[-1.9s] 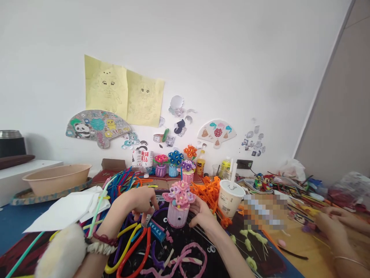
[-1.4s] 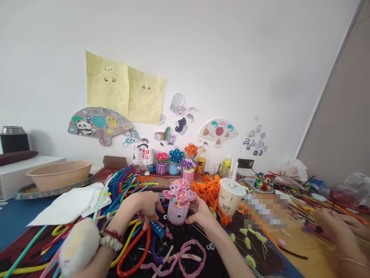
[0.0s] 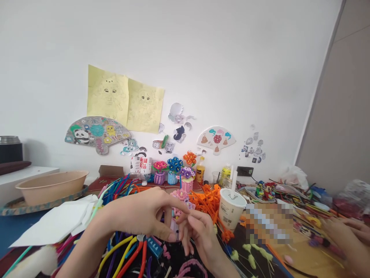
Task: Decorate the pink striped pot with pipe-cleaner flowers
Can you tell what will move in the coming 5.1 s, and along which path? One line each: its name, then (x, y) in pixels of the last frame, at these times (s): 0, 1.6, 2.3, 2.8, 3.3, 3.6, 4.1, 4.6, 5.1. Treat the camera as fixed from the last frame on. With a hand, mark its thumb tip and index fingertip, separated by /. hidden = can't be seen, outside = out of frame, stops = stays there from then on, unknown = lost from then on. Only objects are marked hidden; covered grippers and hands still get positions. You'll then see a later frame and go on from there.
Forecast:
left hand: (177, 245)/(194, 223) (154, 172)/(156, 175) (91, 146)/(97, 146) (123, 157)/(127, 159) (138, 162)/(139, 165) (136, 161)/(138, 168) (141, 166)/(143, 174) (142, 171)/(144, 178) (144, 181)/(144, 190)
right hand: (187, 216)/(175, 223) (190, 213)/(189, 219) unknown

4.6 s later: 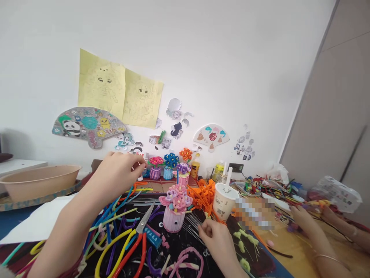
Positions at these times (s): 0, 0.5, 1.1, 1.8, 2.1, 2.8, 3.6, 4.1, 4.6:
left hand: (143, 164)/(144, 172) (144, 175)/(143, 184) (163, 194)/(156, 205) (165, 196)/(156, 206) (164, 196)/(157, 206) (164, 197)/(156, 207) (164, 198)/(155, 208) (163, 196)/(155, 206) (158, 195)/(154, 205)
right hand: (201, 227)/(206, 238) (194, 220)/(189, 220) (189, 221)/(182, 207) (186, 228)/(179, 205) (181, 234)/(178, 203) (180, 231)/(177, 205) (176, 231)/(178, 203) stops

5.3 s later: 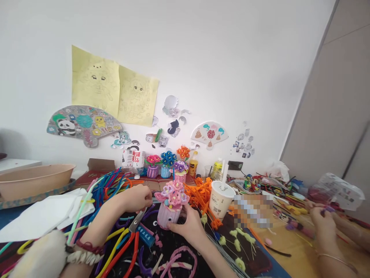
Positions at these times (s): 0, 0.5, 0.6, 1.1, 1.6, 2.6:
pink striped pot with pipe-cleaner flowers: (170, 210) (173, 203) (173, 202) (175, 200) (179, 196) (178, 197)
left hand: (150, 203)/(146, 211) (155, 205)/(149, 213) (156, 205)/(148, 213) (158, 207)/(151, 214) (178, 208)/(164, 221) (175, 211)/(164, 224)
right hand: (168, 227)/(173, 204) (170, 218)/(176, 200) (171, 218)/(176, 199) (172, 216)/(178, 198) (174, 211)/(183, 193) (173, 214)/(181, 195)

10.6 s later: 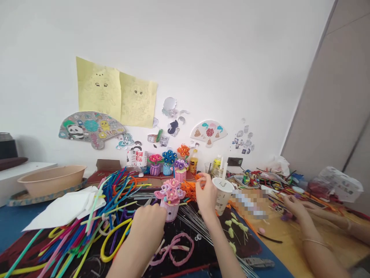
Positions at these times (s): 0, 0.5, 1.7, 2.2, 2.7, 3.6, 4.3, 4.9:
pink striped pot with pipe-cleaner flowers: (170, 205) (170, 205) (172, 195) (174, 194) (174, 193) (175, 193) stops
left hand: (155, 217)/(162, 221) (153, 209)/(159, 210) (157, 203)/(164, 197) (161, 198)/(165, 194) (154, 201)/(163, 196) (168, 212)/(167, 192) (172, 209)/(167, 191) (174, 205)/(168, 191)
right hand: (201, 183)/(197, 176) (187, 208)/(180, 206) (168, 209)/(173, 192) (169, 206)/(174, 190) (171, 205)/(175, 190) (170, 206)/(176, 190) (171, 208)/(177, 188) (174, 205)/(177, 187)

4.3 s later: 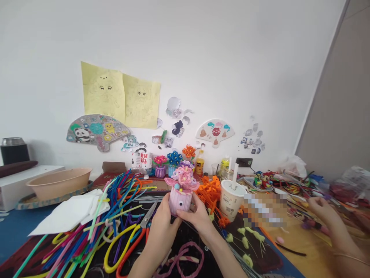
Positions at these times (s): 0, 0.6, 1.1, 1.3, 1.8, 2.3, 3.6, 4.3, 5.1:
left hand: (179, 214)/(173, 194) (181, 210)/(174, 194) (180, 205)/(176, 191) (178, 206)/(176, 191) (177, 206)/(173, 190) (183, 207)/(170, 191) (184, 216)/(175, 193) (182, 210)/(174, 190) (188, 205)/(173, 186)
right hand: (177, 213)/(183, 191) (180, 210)/(183, 190) (190, 200)/(188, 187) (192, 202)/(189, 188) (190, 200)/(188, 187) (183, 206)/(185, 185) (174, 211)/(183, 192) (182, 207)/(183, 187) (173, 209)/(192, 191)

